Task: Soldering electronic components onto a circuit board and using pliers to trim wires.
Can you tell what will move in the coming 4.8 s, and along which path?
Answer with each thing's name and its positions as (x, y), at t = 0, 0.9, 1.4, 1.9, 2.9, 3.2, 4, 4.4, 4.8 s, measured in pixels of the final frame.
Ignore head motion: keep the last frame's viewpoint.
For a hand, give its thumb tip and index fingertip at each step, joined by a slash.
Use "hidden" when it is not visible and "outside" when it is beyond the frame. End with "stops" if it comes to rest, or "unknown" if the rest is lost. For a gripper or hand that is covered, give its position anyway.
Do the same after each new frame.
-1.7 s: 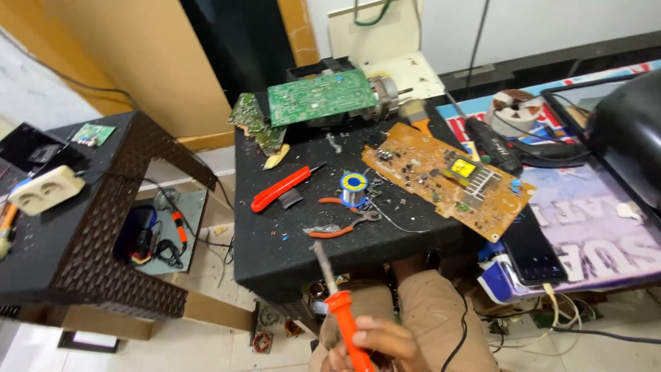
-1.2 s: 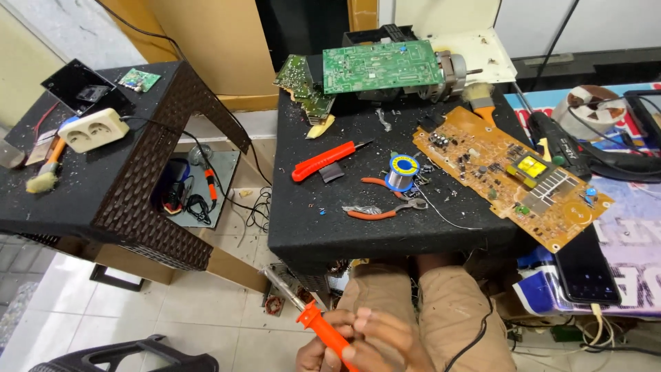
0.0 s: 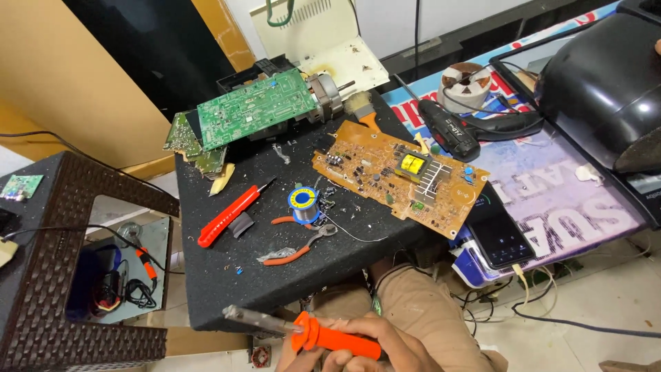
orange-handled soldering iron: (310, 334) (362, 278) (397, 255) (426, 237) (451, 236) (448, 235) (459, 239) (460, 238) (468, 234)
left hand: (335, 337)/(338, 323) (378, 312)/(389, 313) (368, 291)/(377, 288) (386, 304)/(389, 297) (353, 197)/(349, 182) (359, 191)/(355, 181) (389, 194)/(382, 192) (389, 194)/(383, 195) (384, 213)/(386, 216)
right hand: (350, 348)/(340, 325) (393, 304)/(390, 281) (423, 292)/(420, 267) (442, 281)/(448, 251) (455, 276)/(468, 251) (455, 274)/(465, 249) (467, 278)/(478, 254) (468, 274)/(478, 251) (471, 275)/(483, 251)

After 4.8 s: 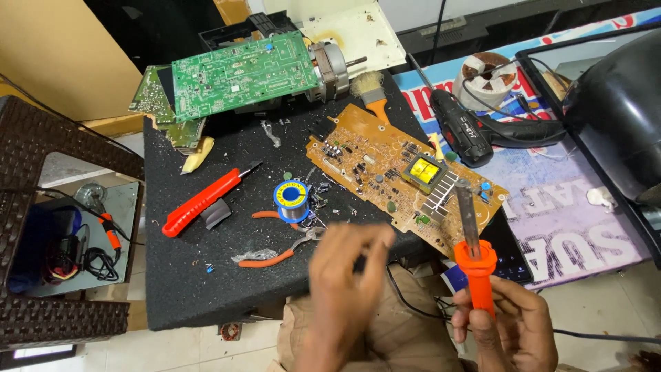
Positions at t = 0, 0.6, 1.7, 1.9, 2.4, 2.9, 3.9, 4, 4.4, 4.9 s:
orange-handled soldering iron: (476, 262) (391, 278) (303, 312) (325, 313) (353, 307) (358, 308) (356, 308) (355, 306) (361, 306) (383, 309)
brown circuit board with yellow transformer: (407, 178) (407, 178) (396, 180) (399, 188) (402, 190) (401, 191) (411, 165) (410, 164) (399, 179) (399, 179)
left hand: (388, 235)/(390, 237) (417, 328)/(421, 294) (332, 341)/(340, 322) (354, 342)/(353, 321) (380, 338)/(381, 320) (381, 342)/(383, 323) (373, 345)/(376, 327) (372, 346)/(376, 326) (382, 353)/(389, 330) (402, 364)/(408, 326)
right hand: (476, 313)/(489, 282) (411, 330)/(422, 305) (464, 241)/(455, 247) (455, 254)/(452, 256) (456, 249)/(447, 241) (452, 258)/(444, 235) (442, 238)/(446, 214) (434, 241)/(439, 217) (429, 298)/(419, 279) (408, 368)/(417, 331)

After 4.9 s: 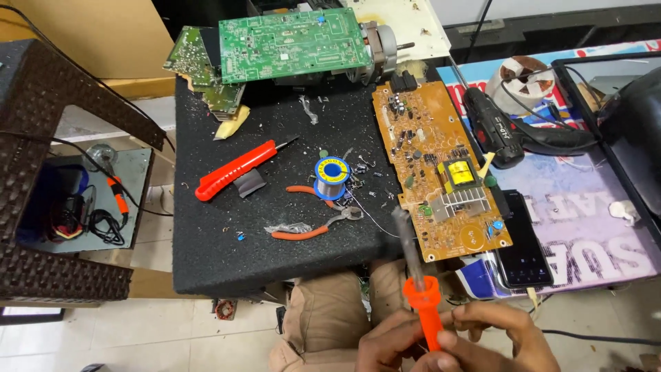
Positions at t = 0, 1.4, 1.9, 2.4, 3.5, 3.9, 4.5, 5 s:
orange-handled soldering iron: (422, 296) (555, 230) (555, 225) (533, 231) (507, 241) (518, 247) (535, 247) (551, 249)
blue spool of solder wire: (332, 178) hidden (347, 186) (334, 182) (291, 197) (289, 201) (295, 197) (293, 196)
left hand: (449, 348)/(451, 313) (364, 185)/(358, 166) (362, 185)/(382, 178) (357, 193)/(365, 170) (317, 171)/(317, 161) (311, 170)/(323, 172) (313, 205)/(319, 190) (313, 220)/(310, 215)
right hand: (441, 356)/(453, 320) (624, 311)/(607, 243) (633, 305)/(585, 252) (559, 311)/(544, 279) (554, 268)/(513, 271) (576, 329)/(575, 272) (592, 330)/(587, 263) (608, 322)/(599, 260)

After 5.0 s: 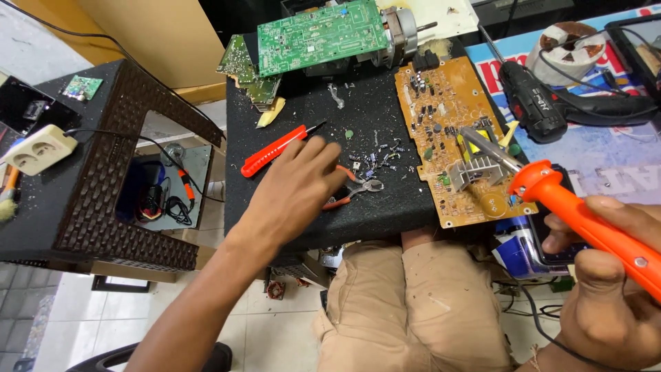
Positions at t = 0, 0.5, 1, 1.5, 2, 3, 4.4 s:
orange-handled soldering iron: (547, 191) (548, 193) (537, 188) (540, 191) (524, 189) (527, 190) (532, 192)
blue spool of solder wire: (316, 163) (314, 162) (308, 171) (305, 170) (306, 173) (311, 172) (313, 170)
left hand: (333, 183)/(330, 179) (329, 179)/(322, 173) (315, 151)/(312, 159) (301, 154)/(305, 151) (290, 162)/(305, 159) (302, 187)/(300, 186) (299, 173)/(304, 173)
right hand: (595, 251)/(602, 201) (598, 249)/(597, 200) (584, 231)/(588, 194) (582, 242)/(588, 197) (562, 239)/(569, 196) (566, 241)/(572, 196) (578, 240)/(583, 192)

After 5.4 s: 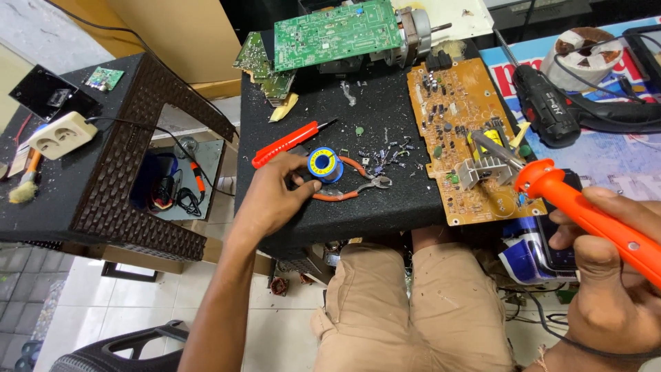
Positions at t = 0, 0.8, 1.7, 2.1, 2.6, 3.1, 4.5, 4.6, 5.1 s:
orange-handled soldering iron: (548, 186) (530, 182) (543, 189) (553, 186) (554, 182) (553, 185) (559, 191) stops
left hand: (317, 183)/(319, 168) (317, 177)/(316, 177) (365, 178)/(357, 162) (389, 176)/(391, 178) (357, 172)/(357, 168) (362, 194)/(369, 171) (312, 187)/(316, 178) (314, 180)/(329, 177) (308, 207)/(317, 191)
right hand: (595, 244)/(604, 192) (577, 235)/(583, 189) (595, 239)/(599, 196) (620, 234)/(604, 196) (615, 234)/(602, 196) (620, 234)/(605, 195) (616, 244)/(615, 198) (623, 246)/(616, 200) (620, 252)/(622, 202)

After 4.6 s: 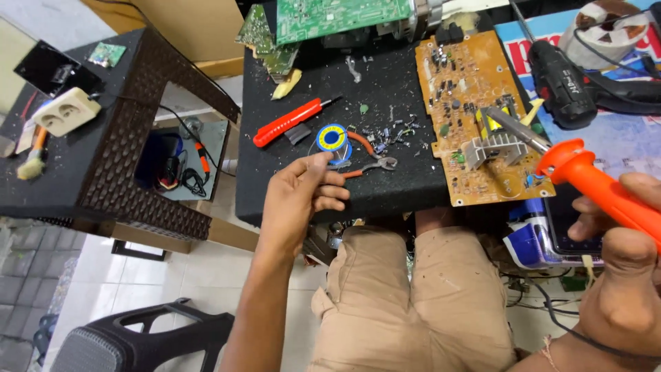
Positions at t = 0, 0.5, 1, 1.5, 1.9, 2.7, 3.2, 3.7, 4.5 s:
orange-handled soldering iron: (573, 168) (573, 171) (580, 173) (579, 171) (577, 168) (578, 169) (584, 176) (586, 175) (590, 173)
left hand: (315, 158)/(331, 156) (309, 185)/(319, 169) (353, 173)/(355, 163) (365, 182)/(363, 169) (300, 129)/(310, 138) (289, 151)/(293, 146) (316, 152)/(337, 151) (340, 122)/(332, 141) (250, 88)/(267, 83)
right hand: (635, 225)/(631, 180) (632, 231)/(637, 181) (636, 245)/(643, 186) (634, 225)/(635, 184) (631, 230)/(636, 180) (633, 229)/(638, 179) (642, 229)/(641, 183) (649, 214)/(644, 184) (642, 237)/(653, 187)

